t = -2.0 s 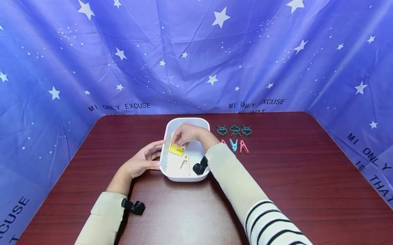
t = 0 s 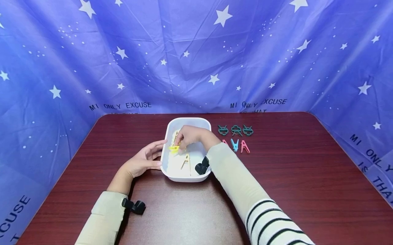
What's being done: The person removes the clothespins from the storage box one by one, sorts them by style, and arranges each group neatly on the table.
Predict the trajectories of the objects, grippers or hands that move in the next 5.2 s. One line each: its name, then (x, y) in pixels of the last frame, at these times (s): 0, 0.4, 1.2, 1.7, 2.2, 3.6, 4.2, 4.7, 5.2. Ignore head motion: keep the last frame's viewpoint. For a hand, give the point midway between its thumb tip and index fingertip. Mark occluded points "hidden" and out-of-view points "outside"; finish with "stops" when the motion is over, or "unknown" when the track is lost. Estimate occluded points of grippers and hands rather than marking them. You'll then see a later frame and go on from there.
yellow clothespin: (175, 148) (174, 144) (181, 135) (189, 132) (198, 133) (234, 137) (248, 137) (253, 141) (254, 145)
right hand: (180, 150) (180, 144) (186, 136) (194, 137) (202, 135) (238, 134) (252, 133) (257, 137) (259, 142)

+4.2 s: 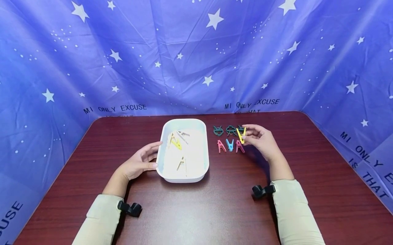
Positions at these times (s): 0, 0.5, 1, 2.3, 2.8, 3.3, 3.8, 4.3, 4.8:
yellow clothespin: (241, 136) (247, 140) (248, 144) stops
right hand: (246, 133) (251, 137) (253, 142) (250, 132) (243, 131) (228, 129) (210, 124) (194, 119) (184, 121)

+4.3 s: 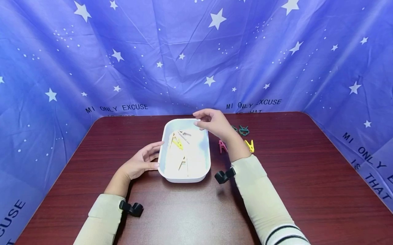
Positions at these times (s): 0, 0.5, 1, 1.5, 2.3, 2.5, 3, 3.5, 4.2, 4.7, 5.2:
yellow clothespin: (179, 144) (179, 144) (179, 144) (179, 144) (179, 143) (179, 143) (180, 142) (179, 139) (176, 131) (182, 126) (188, 128)
right hand: (196, 119) (185, 122) (181, 131) (182, 140) (182, 144) (183, 144) (184, 144) (183, 142) (179, 128) (183, 121) (189, 124)

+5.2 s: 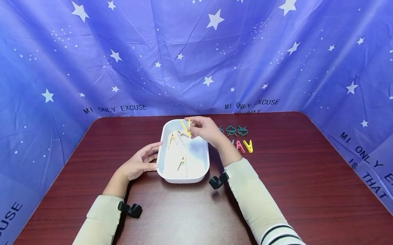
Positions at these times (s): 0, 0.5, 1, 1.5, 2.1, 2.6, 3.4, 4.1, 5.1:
yellow clothespin: (187, 129) (196, 131) (209, 132) (226, 134) (242, 135) (253, 135) (259, 143) stops
right hand: (188, 124) (198, 125) (211, 128) (230, 130) (246, 131) (258, 131) (264, 139) (267, 142) (257, 132)

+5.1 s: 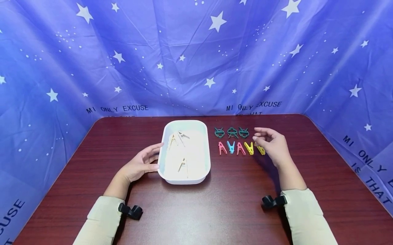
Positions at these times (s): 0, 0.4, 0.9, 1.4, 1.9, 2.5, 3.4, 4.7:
right hand: (258, 134) (248, 135) (234, 139) (214, 137) (196, 135) (185, 129) (181, 139) (183, 132)

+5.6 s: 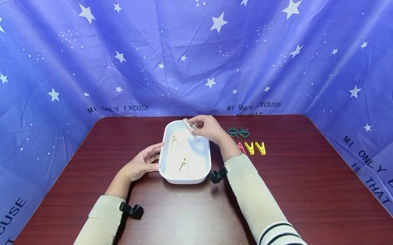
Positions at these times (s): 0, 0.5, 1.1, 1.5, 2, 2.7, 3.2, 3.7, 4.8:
white clothespin: (190, 127) (199, 129) (212, 140) (222, 153) (227, 163) stops
right hand: (192, 128) (201, 130) (213, 141) (224, 155) (230, 165) (230, 167) (229, 159) (221, 147) (197, 133)

